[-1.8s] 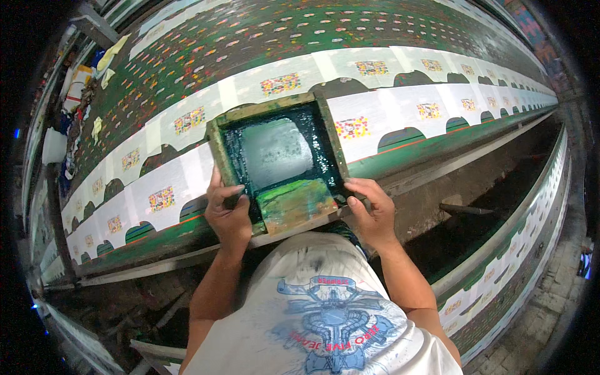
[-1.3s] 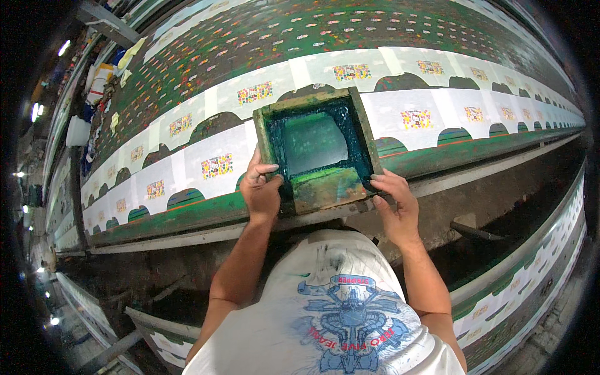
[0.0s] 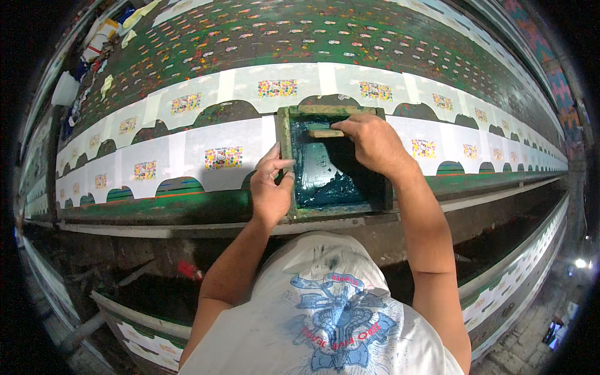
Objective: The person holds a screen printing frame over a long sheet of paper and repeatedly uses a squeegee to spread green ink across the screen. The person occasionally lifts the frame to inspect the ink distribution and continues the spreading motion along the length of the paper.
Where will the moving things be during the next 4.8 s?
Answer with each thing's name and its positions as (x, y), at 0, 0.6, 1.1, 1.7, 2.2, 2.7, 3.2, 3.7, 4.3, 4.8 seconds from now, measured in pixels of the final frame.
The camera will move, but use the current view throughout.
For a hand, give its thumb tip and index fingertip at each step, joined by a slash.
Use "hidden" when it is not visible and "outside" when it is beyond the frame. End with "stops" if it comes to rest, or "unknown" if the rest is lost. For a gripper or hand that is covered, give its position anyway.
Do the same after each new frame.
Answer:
wooden screen printing frame: (335, 164) (331, 161) (331, 161) (394, 154) (423, 157) (409, 153) (420, 156) (418, 157) (418, 160) (428, 155)
ink-stained wooden squeegee: (335, 133) (331, 186) (334, 197) (397, 191) (423, 187) (424, 183) (430, 147) (424, 147) (423, 187) (431, 190)
left hand: (292, 174)/(291, 161) (290, 175)/(288, 166) (292, 181)/(293, 163) (353, 172)/(359, 163) (382, 170)/(386, 159) (380, 171)/(384, 161) (386, 161)/(389, 147) (385, 166)/(389, 158) (390, 170)/(391, 154) (393, 171)/(400, 161)
right hand: (356, 136)/(339, 126) (351, 197)/(338, 182) (348, 220)/(350, 198) (428, 200)/(432, 188) (449, 200)/(454, 188) (431, 201)/(426, 188) (446, 151)/(434, 144) (439, 154)/(427, 142) (435, 206)/(428, 186) (456, 195)/(458, 183)

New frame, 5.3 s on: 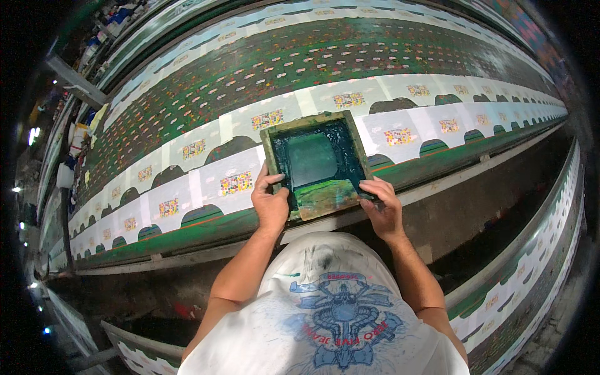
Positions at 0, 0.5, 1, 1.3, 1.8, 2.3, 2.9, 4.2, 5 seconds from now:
wooden screen printing frame: (317, 167) (323, 168) (315, 170) (320, 165) (325, 165) (328, 166) (327, 168) (401, 146) (389, 152)
ink-stained wooden squeegee: (325, 198) (331, 200) (330, 201) (328, 199) (330, 187) (315, 140) (324, 193) (408, 177) (413, 175)
left hand: (284, 188)/(283, 178) (286, 194)/(283, 182) (283, 199)/(278, 186) (290, 193)/(286, 184) (293, 184)/(289, 172) (295, 184)/(289, 167) (290, 185)/(284, 168) (367, 171)/(366, 157) (360, 175)/(359, 163)
right hand: (360, 200)/(362, 185) (375, 207)/(373, 192) (361, 218)/(355, 204) (346, 212)/(333, 199) (347, 186)/(334, 183) (332, 143)/(314, 137) (344, 202)/(325, 189) (442, 178)/(442, 165) (422, 187)/(413, 177)

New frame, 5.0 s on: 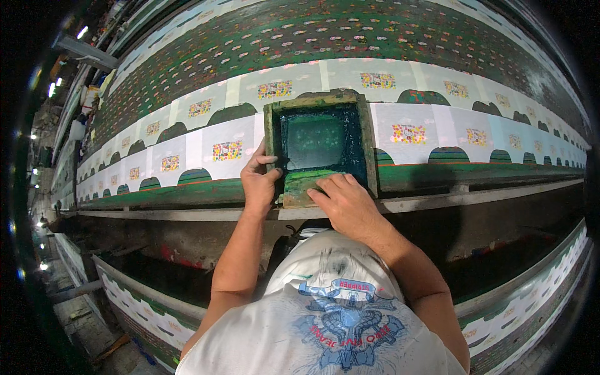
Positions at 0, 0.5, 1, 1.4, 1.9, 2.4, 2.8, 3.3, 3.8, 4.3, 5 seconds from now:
wooden screen printing frame: (321, 151) (325, 148) (325, 150) (323, 153) (320, 152) (379, 146) (410, 147) (403, 148) (409, 146) (409, 147) (407, 151)
ink-stained wooden squeegee: (314, 188) (316, 163) (317, 134) (315, 185) (320, 191) (383, 185) (411, 184) (416, 182) (415, 156) (409, 130) (412, 183)
left hand: (277, 171)/(274, 160) (281, 162)/(280, 152) (284, 162)/(283, 151) (282, 163)/(281, 151) (283, 174)/(283, 154) (335, 164)/(337, 151) (365, 165)/(366, 151) (365, 166)/(366, 151) (368, 158)/(367, 148) (369, 158)/(369, 147) (373, 165)/(371, 146)
right hand: (322, 206)/(314, 191) (335, 164)/(320, 160) (339, 137)/(320, 128) (336, 196)/(317, 183) (350, 199)/(354, 182) (419, 196)/(423, 180) (449, 198)/(452, 184) (427, 208)/(425, 190) (432, 156)/(419, 149) (427, 137)/(408, 124) (416, 206)/(412, 183)

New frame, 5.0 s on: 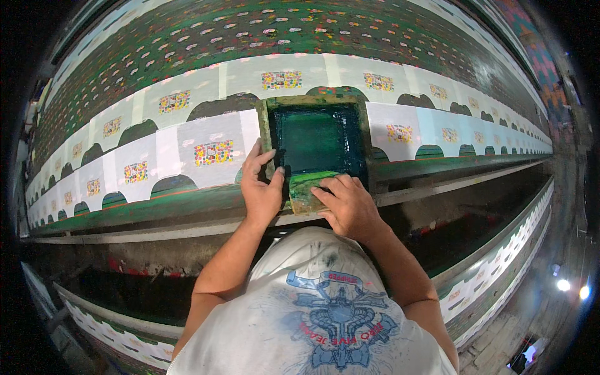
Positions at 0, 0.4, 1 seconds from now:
wooden screen printing frame: (314, 155) (317, 153) (394, 144)
ink-stained wooden squeegee: (317, 191) (323, 191) (396, 177)
left hand: (277, 172)/(273, 153) (272, 176)/(273, 158) (356, 162)/(359, 148)
right hand: (323, 215)/(316, 192) (361, 196)/(366, 180) (425, 184)/(429, 172)

